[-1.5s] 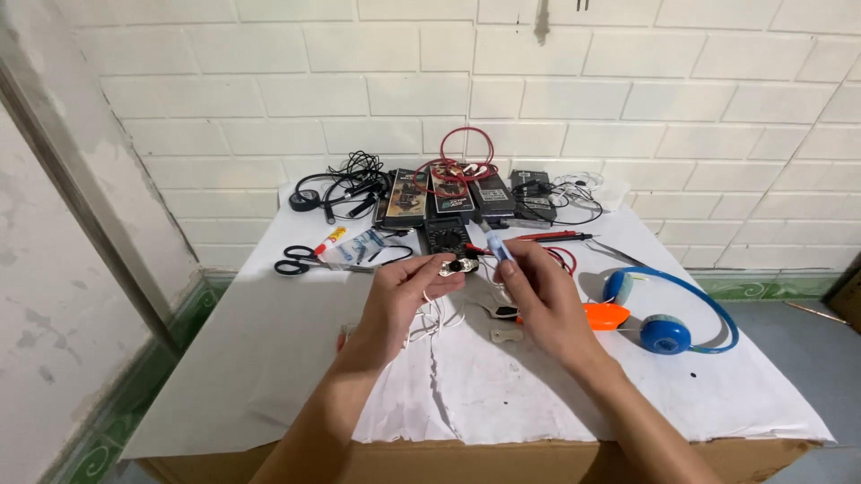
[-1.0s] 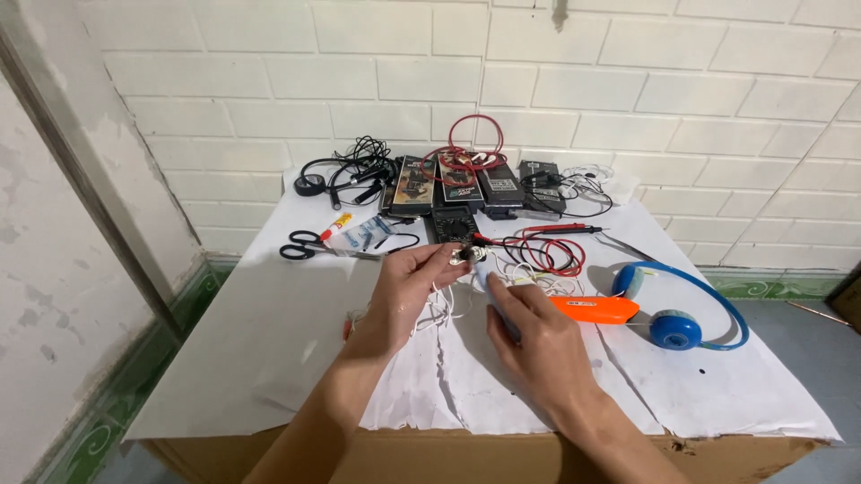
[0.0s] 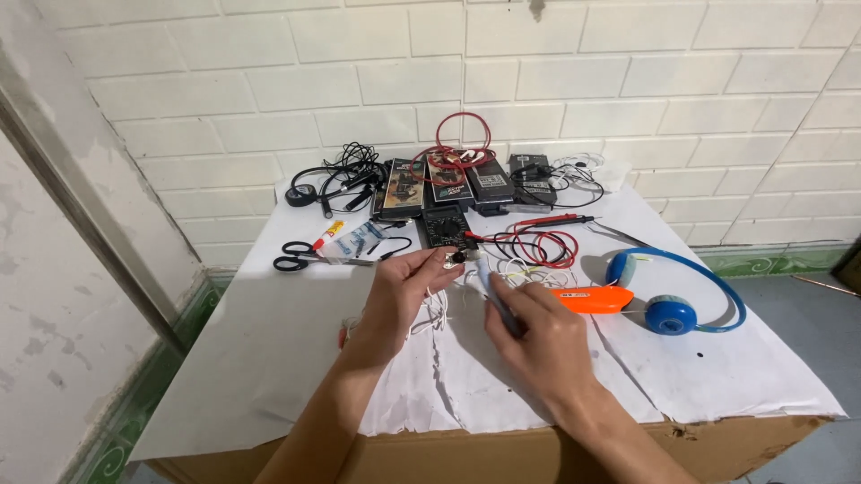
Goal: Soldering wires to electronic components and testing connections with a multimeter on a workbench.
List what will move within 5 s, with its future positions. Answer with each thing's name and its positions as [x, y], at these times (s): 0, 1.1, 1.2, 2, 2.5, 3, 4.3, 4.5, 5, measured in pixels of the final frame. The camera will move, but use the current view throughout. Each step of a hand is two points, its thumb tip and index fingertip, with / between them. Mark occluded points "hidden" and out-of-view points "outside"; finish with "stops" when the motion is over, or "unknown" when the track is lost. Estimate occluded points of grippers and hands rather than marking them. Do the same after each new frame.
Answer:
small blue-handled brush: [491, 288] [491, 288] [489, 287] [480, 302] [486, 289] [483, 291] [493, 290] [485, 297] [502, 284]
right hand: [490, 307]/[491, 278] [490, 310]/[488, 280] [490, 310]/[487, 280] [479, 320]/[475, 290] [491, 308]/[487, 278] [484, 312]/[482, 279] [494, 306]/[488, 279] [488, 312]/[482, 283] [494, 302]/[496, 279]

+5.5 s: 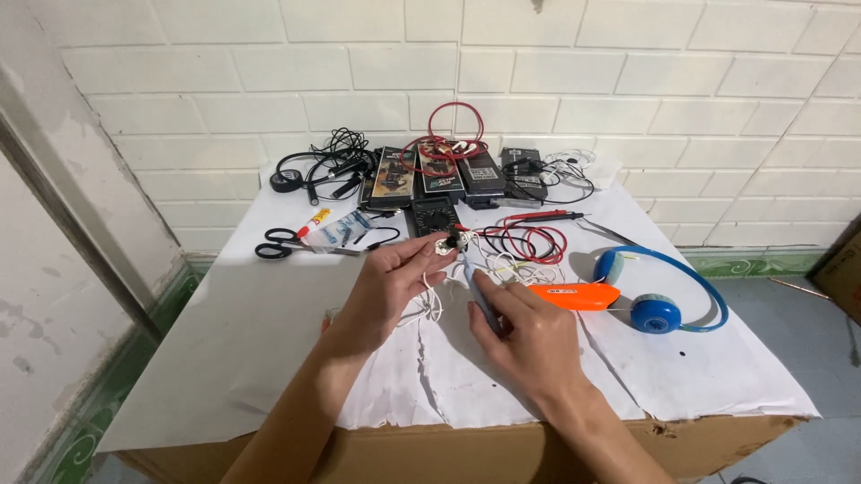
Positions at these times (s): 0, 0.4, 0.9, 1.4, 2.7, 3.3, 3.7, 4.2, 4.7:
small blue-handled brush: [476, 285] [479, 302] [486, 297] [489, 287] [468, 297] [477, 288] [478, 292] [477, 287] [682, 157]
right hand: [477, 305]/[476, 273] [480, 313]/[477, 286] [486, 306]/[484, 280] [483, 303]/[483, 275] [468, 310]/[468, 281] [474, 308]/[474, 276] [473, 309]/[472, 279] [479, 302]/[478, 276] [689, 196]/[683, 178]

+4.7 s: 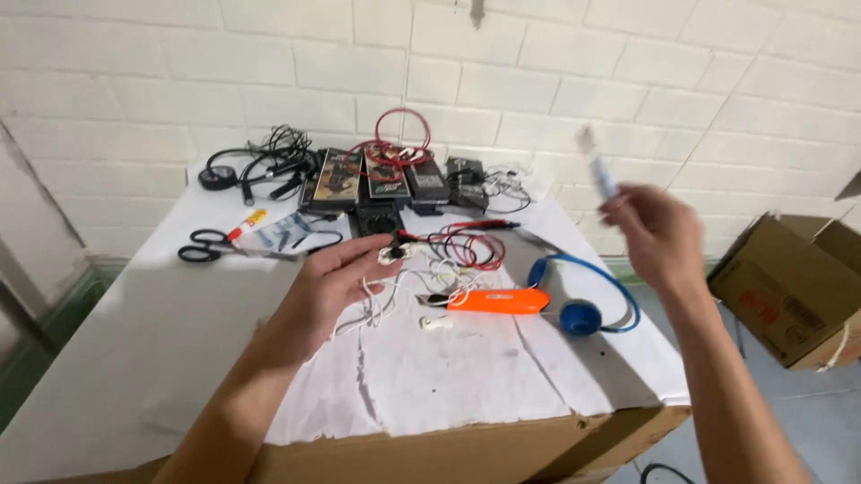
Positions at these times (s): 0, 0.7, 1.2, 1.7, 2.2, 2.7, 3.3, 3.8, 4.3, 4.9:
small blue-handled brush: [601, 175] [555, 218] [524, 246] [524, 246] [524, 246] [524, 246] [524, 246] [524, 246] [524, 246] [529, 230]
white earphone cable with inline control: [396, 253] [389, 253] [392, 255] [392, 263] [391, 262] [395, 257] [412, 263] [414, 269] [403, 267] [395, 270]
small white plastic cover: [436, 323] [436, 323] [431, 324] [395, 260] [391, 260] [395, 254] [413, 259] [415, 266] [404, 266] [395, 269]
left hand: [375, 251]/[386, 239] [365, 251]/[379, 236] [373, 249]/[386, 240] [373, 253]/[384, 239] [373, 252]/[380, 230] [393, 264]/[393, 225] [403, 272]/[408, 248] [408, 280]/[407, 260] [398, 276]/[396, 266] [384, 267]/[390, 254]
right hand: [608, 210]/[603, 194] [441, 333]/[434, 321] [436, 335]/[434, 313] [404, 266]/[398, 254] [403, 268]/[396, 255] [403, 267]/[399, 235] [424, 272]/[419, 254] [419, 276]/[418, 258] [523, 220]/[518, 208] [538, 231]/[531, 232]

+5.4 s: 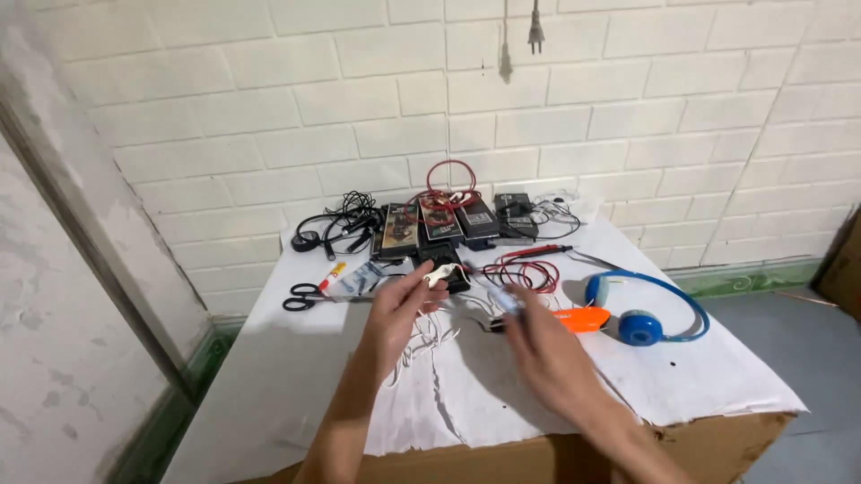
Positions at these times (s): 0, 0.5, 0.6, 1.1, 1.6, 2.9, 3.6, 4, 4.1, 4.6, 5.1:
small blue-handled brush: [500, 297] [460, 303] [465, 291] [462, 296] [461, 305] [467, 303] [498, 279] [500, 283] [503, 279] [497, 287] [473, 299]
white earphone cable with inline control: [440, 274] [443, 278] [445, 277] [445, 272] [445, 278] [451, 286] [451, 282] [463, 295] [465, 291] [458, 285] [451, 281]
small white plastic cover: [440, 274] [443, 278] [445, 277] [445, 272] [445, 278] [451, 286] [451, 282] [463, 294] [465, 290] [458, 285] [451, 281]
left hand: [426, 291]/[430, 267] [433, 291]/[441, 265] [432, 292]/[441, 265] [425, 287]/[427, 258] [426, 288]/[421, 256] [437, 296]/[426, 253] [430, 292]/[427, 261] [448, 300]/[454, 285] [460, 314]/[459, 287] [447, 296]/[449, 296] [439, 287]/[452, 301]
right hand: [509, 320]/[506, 295] [477, 324]/[478, 304] [475, 323]/[476, 305] [471, 325]/[473, 310] [472, 320]/[474, 302] [474, 324]/[472, 324] [486, 303]/[498, 282] [473, 288]/[488, 311] [475, 285]/[489, 309] [503, 301]/[503, 287] [477, 315]/[482, 307]

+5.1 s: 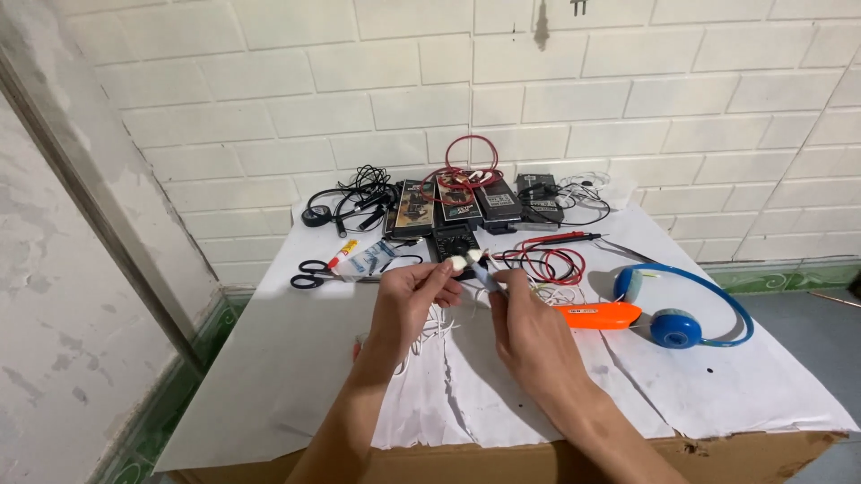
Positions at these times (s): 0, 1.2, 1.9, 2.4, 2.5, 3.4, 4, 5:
small blue-handled brush: [488, 281] [516, 270] [502, 277] [536, 278] [585, 253] [562, 269] [557, 267] [497, 290]
white earphone cable with inline control: [465, 259] [468, 263] [482, 262] [483, 259] [488, 263] [500, 296] [500, 293] [476, 262]
small white plastic cover: [465, 259] [468, 263] [482, 262] [483, 259] [488, 263] [500, 296] [500, 293] [476, 262]
left hand: [451, 266]/[464, 281] [455, 276]/[462, 264] [460, 286]/[470, 269] [458, 282]/[472, 271] [459, 287]/[476, 274] [472, 285]/[469, 286] [485, 310]/[494, 301] [457, 274]/[466, 275]
right hand: [492, 298]/[497, 289] [519, 300]/[526, 284] [511, 305]/[517, 295] [545, 297]/[550, 276] [566, 273]/[572, 252] [513, 297]/[549, 296] [511, 293]/[544, 291] [494, 309]/[496, 291]

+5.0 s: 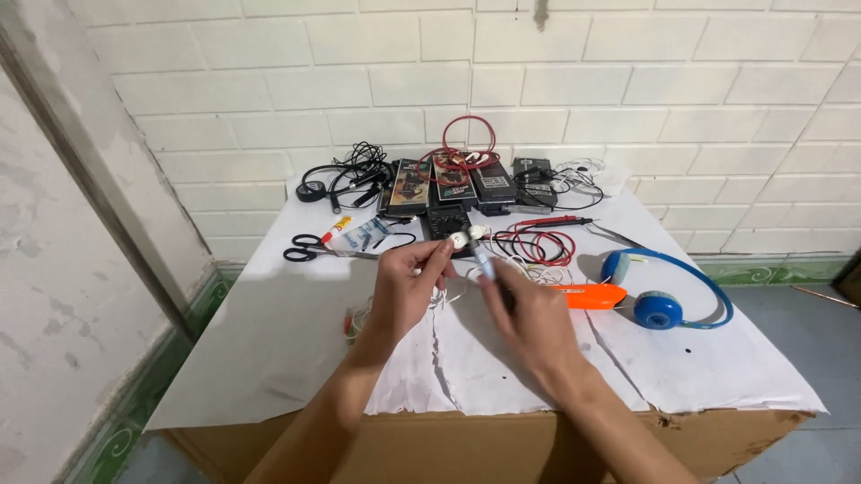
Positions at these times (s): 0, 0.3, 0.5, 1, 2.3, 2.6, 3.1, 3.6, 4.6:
small blue-handled brush: [486, 265] [492, 258] [496, 252] [491, 265] [501, 252] [488, 264] [512, 258] [476, 272] [471, 263]
right hand: [483, 282]/[485, 266] [488, 276]/[489, 259] [494, 274]/[495, 255] [493, 285]/[495, 265] [495, 277]/[497, 263] [497, 277]/[499, 266] [507, 273]/[508, 250] [482, 283]/[477, 258] [488, 277]/[485, 261]

